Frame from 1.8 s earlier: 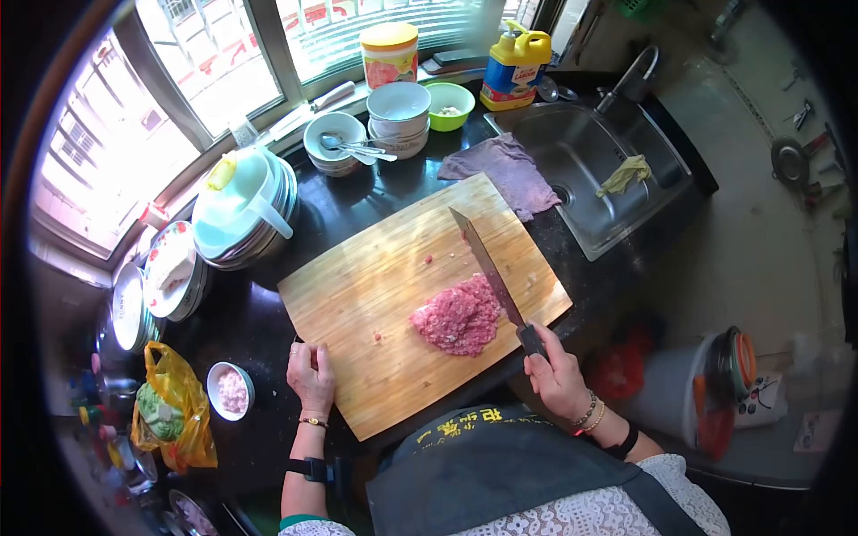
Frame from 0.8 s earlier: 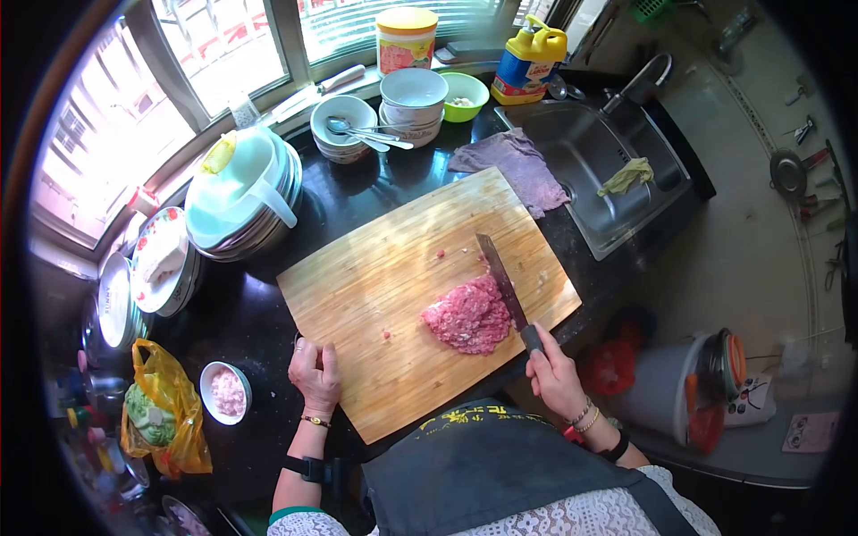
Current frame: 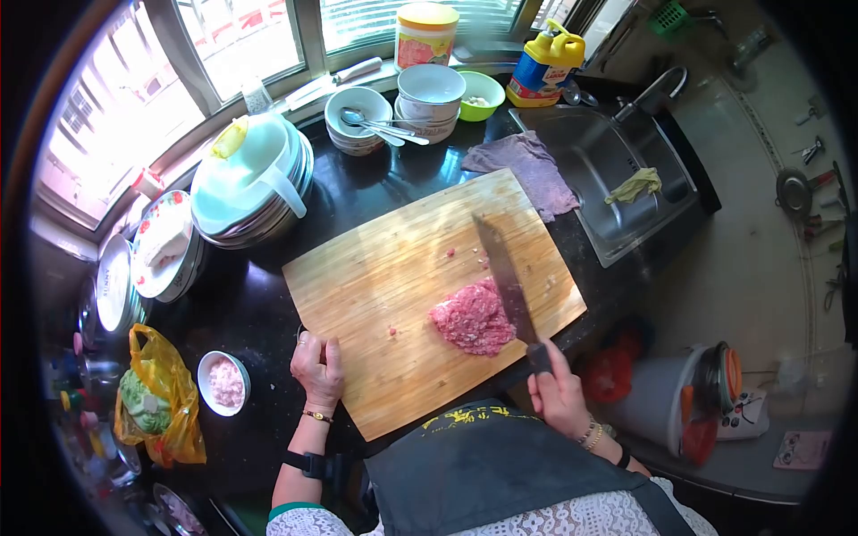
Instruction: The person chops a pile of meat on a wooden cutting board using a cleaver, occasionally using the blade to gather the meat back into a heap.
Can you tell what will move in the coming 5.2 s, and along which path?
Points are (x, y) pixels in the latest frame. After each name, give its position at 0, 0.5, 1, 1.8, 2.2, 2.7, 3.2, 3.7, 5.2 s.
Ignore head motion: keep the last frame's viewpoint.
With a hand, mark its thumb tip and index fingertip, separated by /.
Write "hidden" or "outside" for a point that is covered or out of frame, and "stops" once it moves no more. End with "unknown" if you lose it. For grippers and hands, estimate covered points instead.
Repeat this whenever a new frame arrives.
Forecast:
steel cleaver with dark handle: (511, 289) (502, 298) (485, 309) (474, 304) (461, 320) (465, 308) (453, 323) (443, 329) (446, 321)
right hand: (536, 372)/(533, 338) (534, 378)/(532, 343) (516, 374)/(515, 343) (509, 386)/(503, 355) (498, 383)/(494, 361) (504, 387)/(498, 373) (495, 388)/(490, 373) (488, 389)/(487, 377) (487, 382)/(485, 374)

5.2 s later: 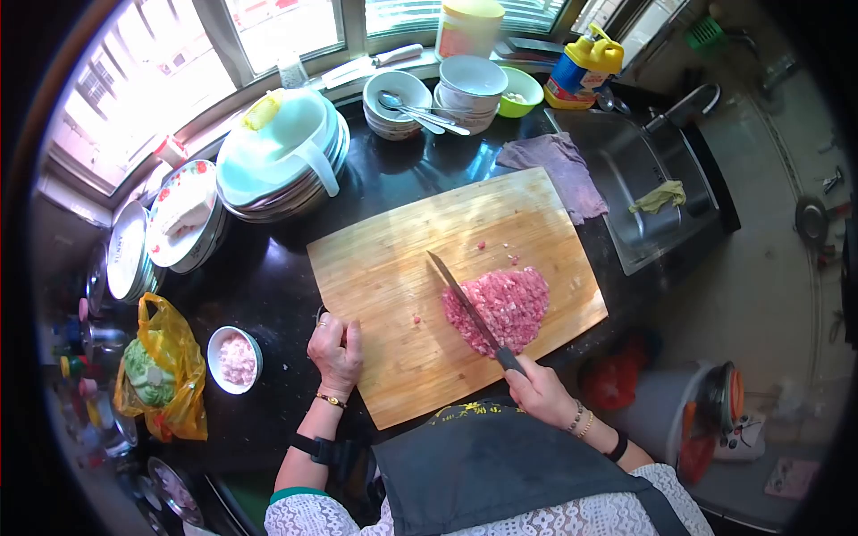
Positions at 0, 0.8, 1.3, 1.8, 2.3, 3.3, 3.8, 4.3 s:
steel cleaver with dark handle: (473, 314) (485, 303) (439, 343) (471, 355) (500, 355) (565, 313) (552, 277) (573, 243)
pile of pink minced meat: (499, 310) (499, 310) (499, 310) (499, 310) (501, 304) (522, 268) stops
right hand: (510, 379)/(507, 370) (519, 378)/(518, 378) (494, 383)/(487, 399) (526, 405)/(527, 394) (548, 392)/(562, 376) (603, 355)/(571, 362) (573, 342)/(569, 316) (594, 315)/(592, 287)

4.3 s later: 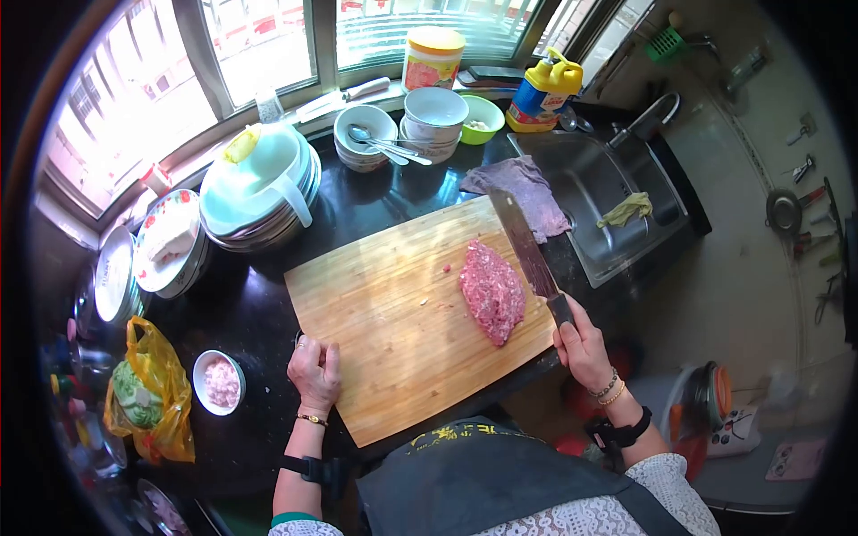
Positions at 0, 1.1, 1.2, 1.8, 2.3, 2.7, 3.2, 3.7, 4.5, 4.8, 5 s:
steel cleaver with dark handle: (532, 260) (522, 263) (524, 255) (524, 252) (519, 261) (522, 253) (513, 277) (507, 274) (506, 283) (507, 276) (507, 290)
left hand: (334, 343)/(325, 357) (347, 366)/(342, 368) stops
right hand: (556, 326)/(553, 300) (569, 296)/(557, 276) (576, 294)/(563, 274) (576, 287)/(563, 267) (572, 293)/(557, 274) (577, 298)/(561, 277) (570, 310)/(555, 295) (563, 317)/(555, 311) (571, 318)/(570, 321) stops

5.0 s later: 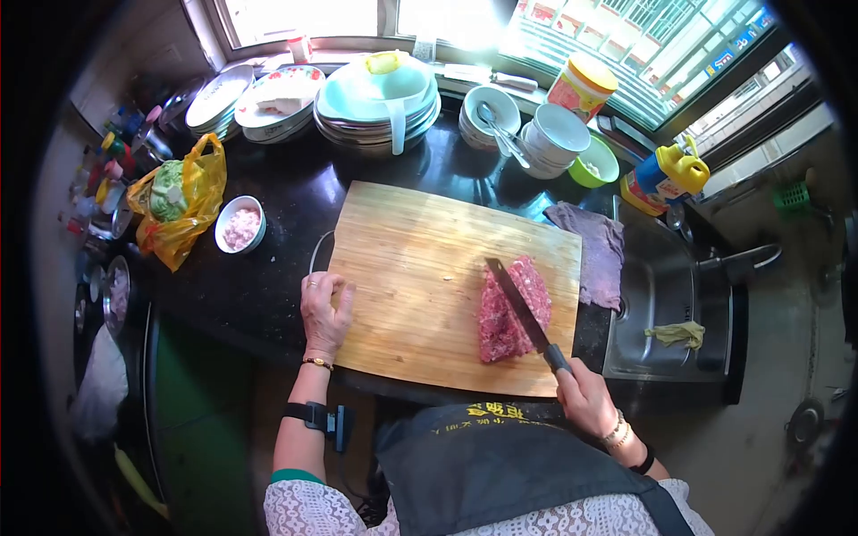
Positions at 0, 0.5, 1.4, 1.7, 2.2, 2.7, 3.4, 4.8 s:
steel cleaver with dark handle: (524, 314) (518, 303) (503, 268) (499, 276) (515, 298) (506, 320) (496, 323) (477, 340)
right hand: (563, 372)/(562, 379) (555, 362)/(556, 363) (536, 325)/(536, 327) (537, 334)/(538, 338) (551, 369)/(552, 370) (545, 384)/(539, 378) (528, 393)/(527, 388) (512, 405)/(514, 401)

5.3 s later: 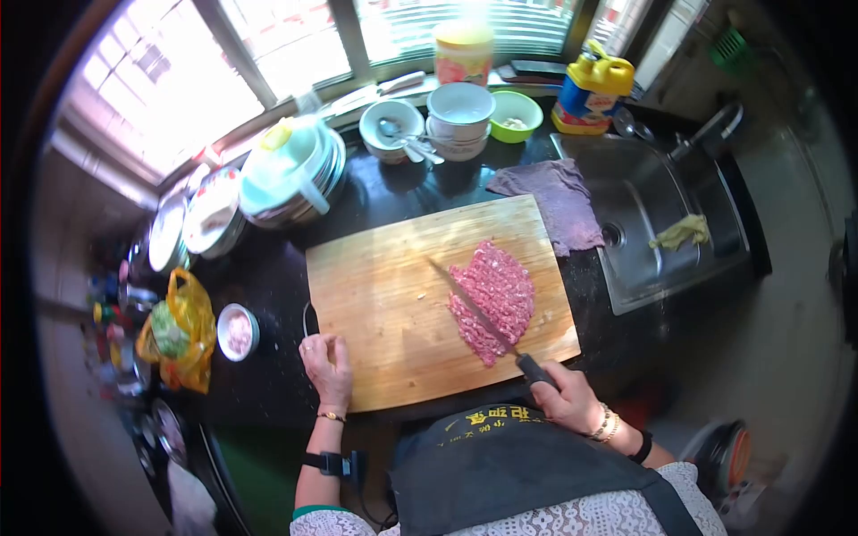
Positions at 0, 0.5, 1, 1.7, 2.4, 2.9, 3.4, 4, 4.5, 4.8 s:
steel cleaver with dark handle: (488, 323) (549, 313) (539, 334) (535, 310) (509, 304) (517, 294) (504, 287) (488, 290) (471, 287) (472, 291)
left hand: (342, 340)/(336, 340) (346, 297)/(342, 298) stops
right hand: (530, 386)/(534, 379) (525, 378)/(531, 362) (511, 394)/(539, 370) (497, 383)/(523, 355) (489, 373)/(508, 347) (490, 371)/(511, 342) (488, 365)/(511, 335) (480, 365)/(502, 335) (472, 360)/(492, 330) (471, 365)/(490, 335)

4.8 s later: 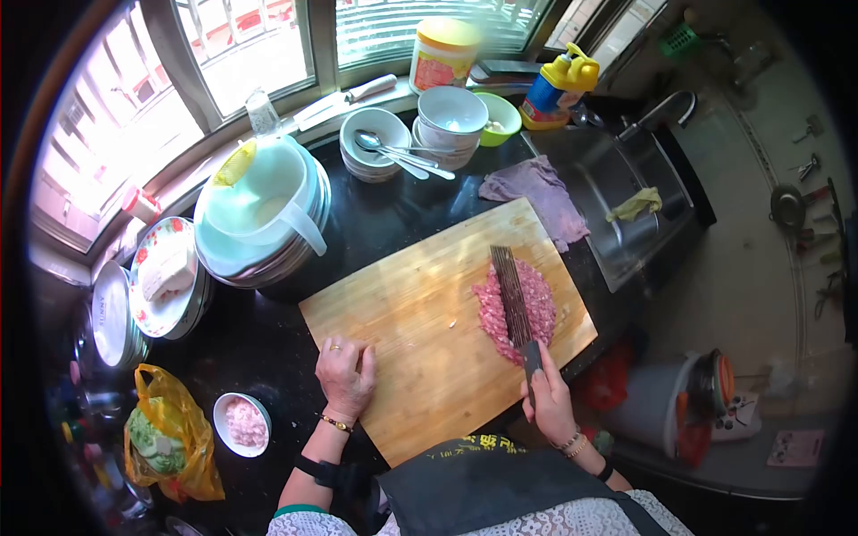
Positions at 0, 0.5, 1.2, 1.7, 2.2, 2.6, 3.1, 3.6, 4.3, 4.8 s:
steel cleaver with dark handle: (515, 307) (534, 295) (513, 307) (527, 305) (518, 316) (510, 319) (525, 322) (529, 285) (535, 356) (526, 316)
pile of pink minced meat: (515, 310) (515, 310) (515, 310) (515, 310) (515, 310) (515, 310) (515, 310) (515, 310) (515, 310) (504, 289)
left hand: (368, 346)/(364, 350) (368, 349)/(364, 353) (366, 348)/(362, 352) (367, 349)/(364, 351) (368, 349)/(364, 351) (367, 348)/(364, 352) (368, 348)/(365, 350) (383, 352)/(369, 351) (412, 414)/(408, 417) (415, 409)/(413, 416)
right hand: (540, 377)/(542, 344) (541, 376)/(543, 344) (542, 374)/(539, 346) (542, 386)/(537, 358) (540, 389)/(533, 364) (532, 390)/(520, 376) (554, 401)/(547, 387) (571, 337)/(565, 320) (589, 348)/(576, 342) (572, 312)/(567, 298)

